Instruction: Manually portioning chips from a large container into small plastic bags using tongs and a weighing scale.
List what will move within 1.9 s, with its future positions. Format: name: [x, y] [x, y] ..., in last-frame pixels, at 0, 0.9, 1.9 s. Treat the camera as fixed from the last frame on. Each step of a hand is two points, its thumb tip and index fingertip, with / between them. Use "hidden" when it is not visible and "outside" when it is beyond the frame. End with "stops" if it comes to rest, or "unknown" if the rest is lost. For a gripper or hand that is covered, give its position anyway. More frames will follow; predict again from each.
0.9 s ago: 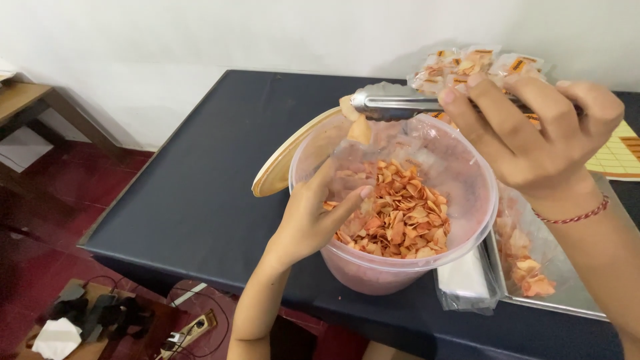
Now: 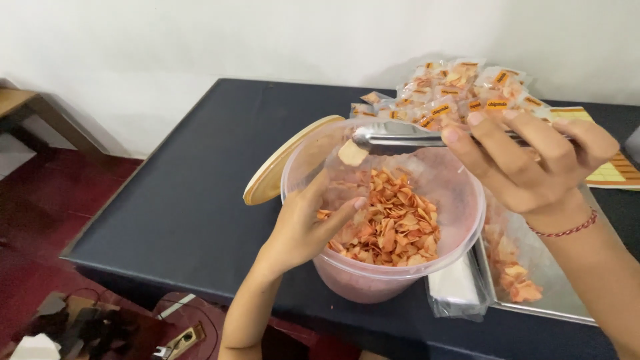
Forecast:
metal tongs: [440, 138] [436, 135] [393, 171]
small clear plastic bag: [350, 180] [350, 178] [352, 164]
left hand: [361, 202]/[358, 173] [362, 206]/[360, 180] [354, 194]/[358, 186]
right hand: [450, 125]/[446, 127] [454, 120]/[447, 120] [406, 147]/[404, 155]

